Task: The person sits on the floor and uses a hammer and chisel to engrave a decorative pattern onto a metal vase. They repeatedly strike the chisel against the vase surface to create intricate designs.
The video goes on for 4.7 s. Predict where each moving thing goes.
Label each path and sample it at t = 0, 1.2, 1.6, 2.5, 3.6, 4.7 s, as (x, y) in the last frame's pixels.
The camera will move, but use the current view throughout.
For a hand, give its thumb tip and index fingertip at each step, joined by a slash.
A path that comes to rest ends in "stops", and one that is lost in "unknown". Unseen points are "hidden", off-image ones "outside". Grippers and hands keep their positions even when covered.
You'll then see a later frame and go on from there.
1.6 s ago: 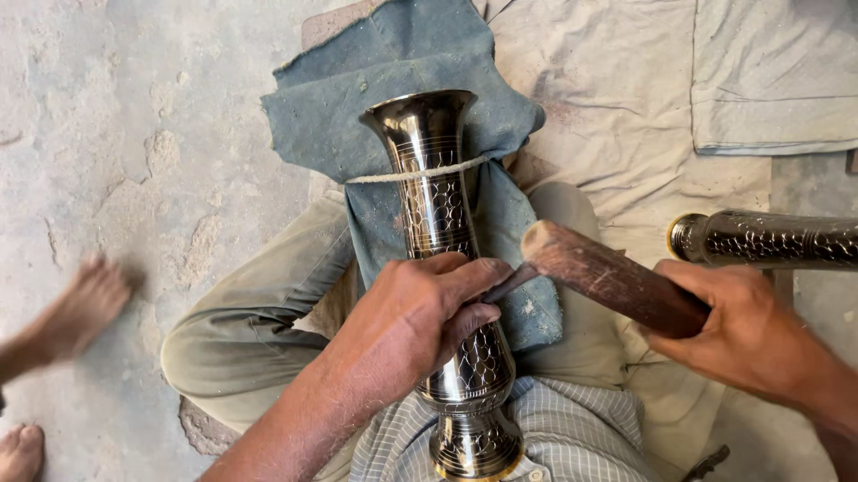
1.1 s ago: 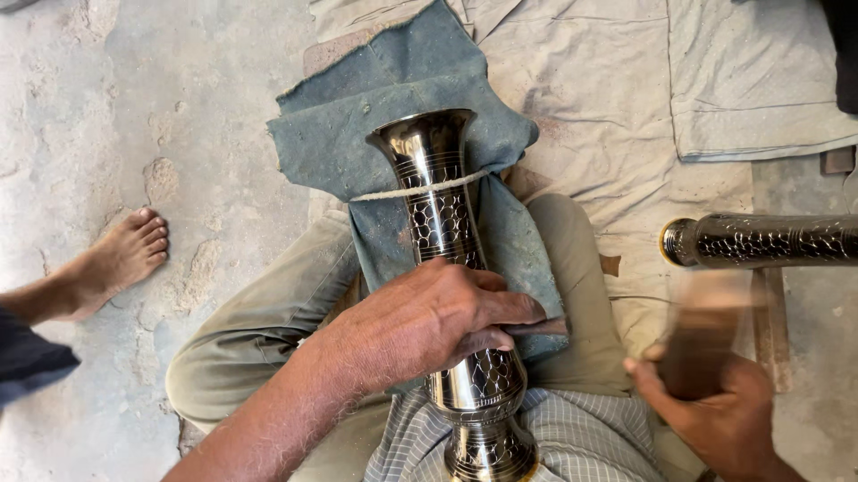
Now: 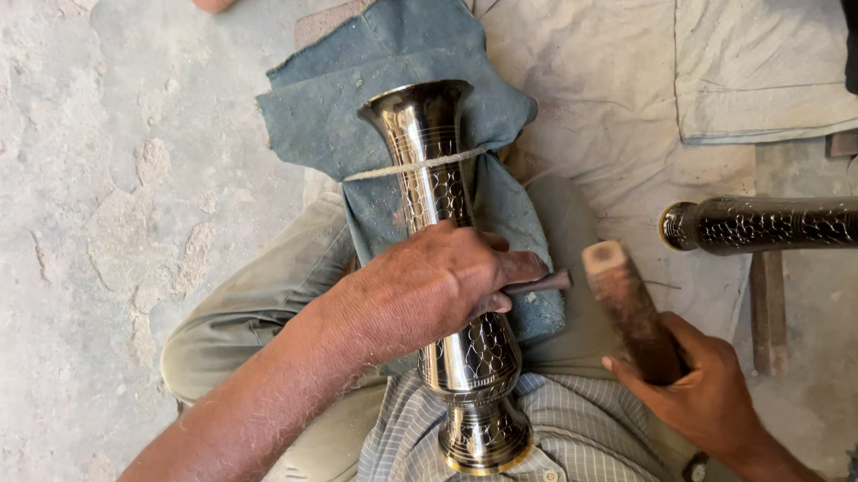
wooden mallet stick: (637, 321) (760, 121) (549, 171) (584, 240) (707, 251) (564, 294)
small metal chisel: (530, 284) (483, 260) (449, 260) (338, 283) (344, 218) (378, 261)
left hand: (505, 312)/(539, 277) (485, 298)/(476, 249) (469, 293)/(446, 251) (362, 287)/(347, 273) (363, 228)/(372, 228) (393, 258)/(385, 231)
right hand: (621, 373)/(637, 347) (669, 217)/(687, 154) (601, 185)/(548, 103) (558, 278)/(543, 236) (697, 245)/(677, 179) (580, 373)/(548, 296)

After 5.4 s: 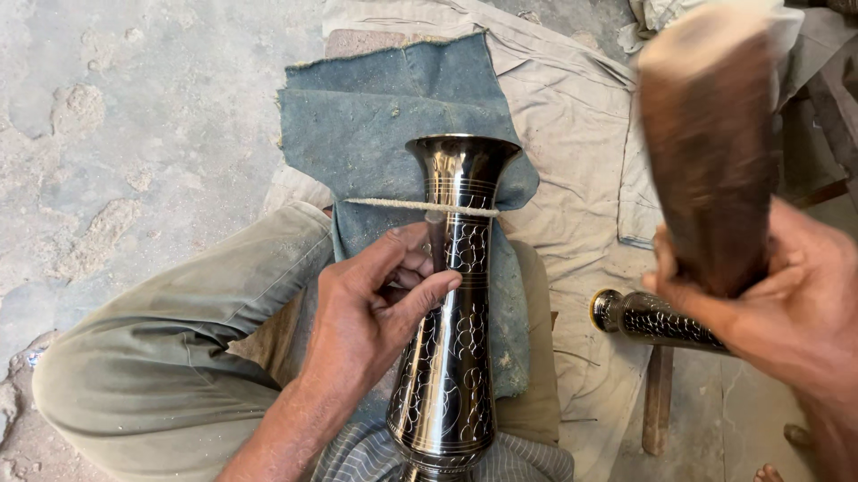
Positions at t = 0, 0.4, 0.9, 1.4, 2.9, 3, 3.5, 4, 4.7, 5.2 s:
wooden mallet stick: (711, 174) (553, 174) (497, 136) (766, 137) (691, 223) (741, 286) (647, 352) (742, 391) (644, 260) (689, 282)
small metal chisel: (437, 246) (434, 251) (422, 264) (406, 256) (496, 255) (491, 255) (521, 294) (504, 283) (476, 254) (488, 239)
left hand: (443, 283)/(430, 234) (452, 285)/(434, 253) (448, 289)/(417, 246) (441, 280)/(418, 270) (491, 291)/(491, 241) (493, 287)/(499, 236) (504, 311)/(541, 278) (492, 311)/(519, 269) (480, 293)/(482, 243) (482, 286)/(485, 238)
right hand: (650, 283)/(661, 253) (659, 177)/(625, 144) (636, 177)/(603, 139) (696, 217)/(694, 161) (672, 310)/(680, 265) (657, 324)/(680, 274) (614, 403)/(635, 364) (683, 387)/(717, 362) (634, 333)/(638, 297) (621, 372)/(626, 319)

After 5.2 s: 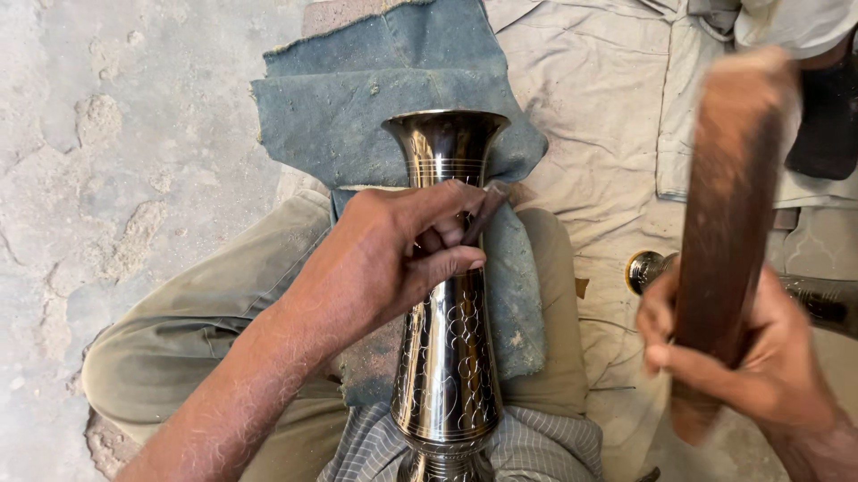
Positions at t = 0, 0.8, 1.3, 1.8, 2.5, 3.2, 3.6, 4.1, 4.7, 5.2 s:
wooden mallet stick: (724, 248) (665, 226) (552, 91) (507, 8) (601, 125) (606, 204) (600, 272) (656, 317) (680, 307) (639, 316)
small metal chisel: (480, 218) (492, 234) (412, 223) (379, 239) (401, 244) (483, 234) (507, 259) (515, 265) (512, 248) (521, 253)
left hand: (476, 270)/(477, 218) (478, 269)/(494, 215) (438, 254)/(411, 209) (417, 249)/(386, 252) (433, 254)/(402, 249) (481, 269)/(475, 221) (493, 282)/(504, 235) (496, 290)/(528, 247) (506, 285)/(522, 240) (505, 286)/(534, 241)
right hand: (643, 349)/(649, 292) (669, 280)/(673, 226) (657, 175)/(614, 128) (652, 152)/(643, 55) (553, 106)/(543, 94) (637, 254)/(647, 224) (616, 301)/(628, 280) (593, 382)/(606, 337) (615, 345)/(636, 325) (593, 384)/(607, 342)

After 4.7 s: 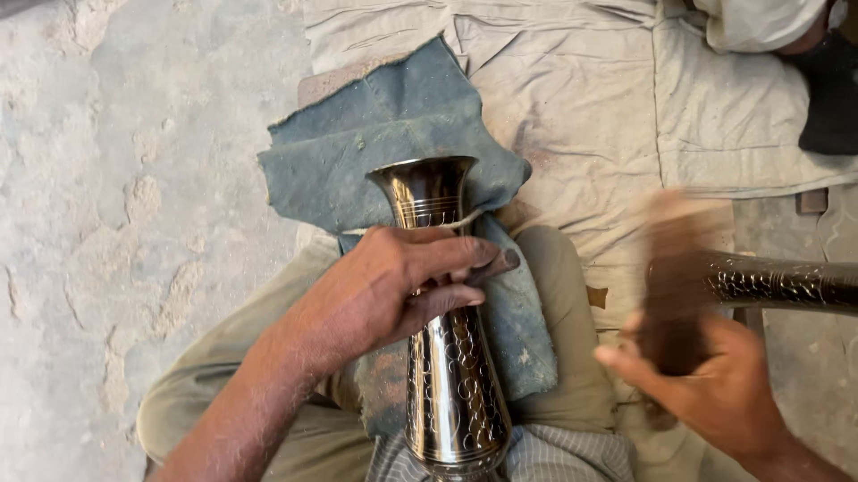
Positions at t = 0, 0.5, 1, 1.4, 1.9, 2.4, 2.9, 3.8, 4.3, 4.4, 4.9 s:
wooden mallet stick: (674, 305) (639, 318) (593, 270) (650, 155) (502, 174) (591, 237) (624, 300) (531, 372) (701, 296) (771, 310) (712, 252)
small metal chisel: (489, 269) (504, 272) (494, 266) (428, 252) (434, 261) (487, 255) (515, 293) (377, 356) (445, 256) (457, 258) (486, 275)
left hand: (487, 303)/(499, 261) (492, 303)/(516, 259) (482, 297)/(498, 253) (457, 277)/(432, 260) (456, 276)/(427, 272) (479, 281)/(480, 238) (485, 318)/(505, 282) (373, 355)/(360, 326) (450, 310)/(444, 256) (458, 309)/(456, 254) (473, 306)/(489, 257)
right hand: (616, 349)/(636, 327) (603, 390)/(612, 346) (618, 332)/(625, 300) (644, 264)/(651, 242) (600, 226)/(600, 195) (631, 286)/(636, 257) (620, 352)/(629, 332) (518, 438)/(510, 371) (661, 384)/(668, 305) (662, 381)/(672, 313) (644, 332)/(665, 300)

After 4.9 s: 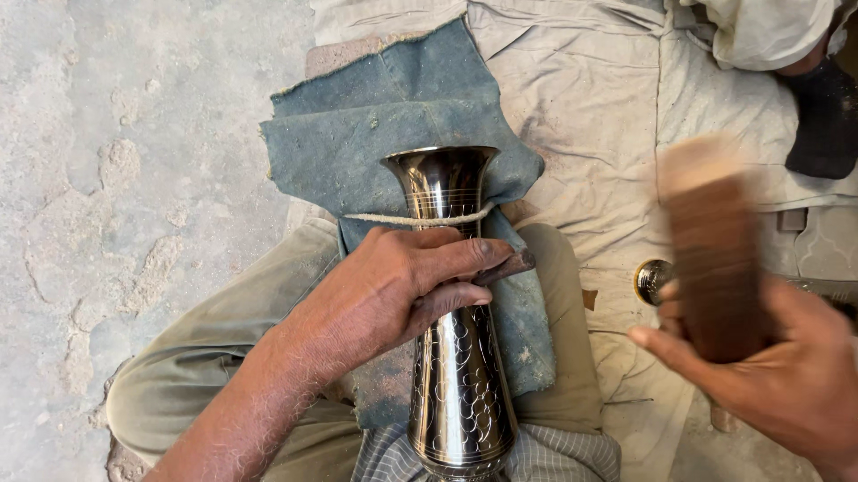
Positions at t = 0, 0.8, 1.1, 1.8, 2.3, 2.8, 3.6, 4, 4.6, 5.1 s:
wooden mallet stick: (717, 261) (759, 148) (541, 80) outside (732, 64) (706, 180) (641, 342) (765, 322) (715, 352) (607, 367)
small metal chisel: (501, 269) (414, 250) (408, 252) (438, 242) (459, 235) (501, 249) (513, 306) (523, 278) (533, 284) (534, 308)
left hand: (486, 300)/(505, 251) (446, 265)/(414, 252) (448, 273)/(422, 266) (450, 249)/(433, 207) (467, 270)/(456, 216) (497, 285)/(500, 236) (509, 322)/(533, 289) (503, 307)/(528, 264) (523, 315)/(546, 263) (511, 320)/(555, 296)
right hand: (644, 336)/(666, 306) (645, 254)/(664, 205) (664, 159)/(647, 98) (749, 85)/(833, 11) (637, 201)/(650, 164) (653, 279)/(660, 246) (637, 357)/(670, 329) (650, 382)/(670, 349) (633, 401)/(654, 356) (575, 410)/(598, 383)

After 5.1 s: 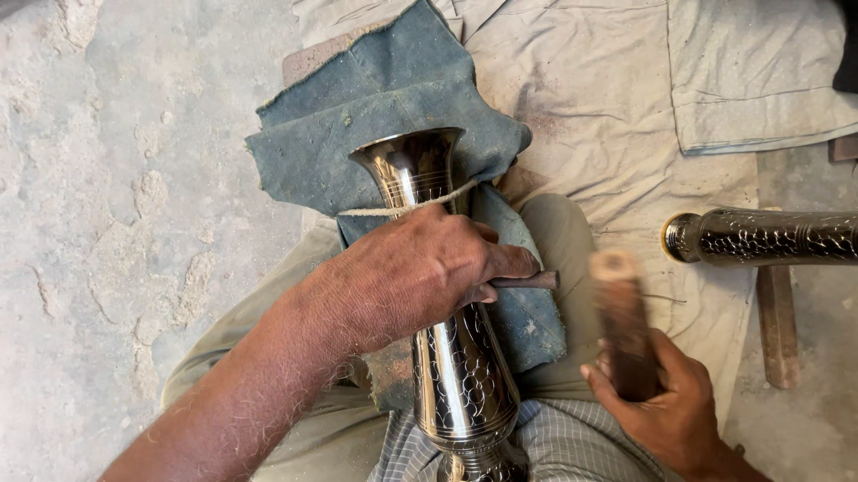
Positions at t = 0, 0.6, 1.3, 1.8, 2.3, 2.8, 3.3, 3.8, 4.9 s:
wooden mallet stick: (626, 332) (748, 295) (621, 153) (607, 231) (620, 318) (732, 278) (639, 238) (679, 237) (658, 348)
small metal chisel: (520, 281) (494, 256) (447, 232) (484, 245) (514, 291) (465, 235) (470, 237) (498, 257) (524, 300)
left hand: (498, 296)/(541, 267) (486, 286)/(499, 245) (463, 275)/(440, 245) (480, 278)/(475, 241) (488, 306)/(518, 278) (472, 271)/(476, 228) (472, 271)/(475, 224) (486, 287)/(499, 247) (504, 308)/(548, 285)
right hand: (596, 379)/(617, 349) (645, 335)/(659, 311) (643, 272)/(644, 217) (647, 289)/(644, 249) (616, 363)/(635, 346) (661, 327)/(688, 286) (655, 306)/(685, 273) (625, 324)/(645, 291) (584, 382)/(602, 363)

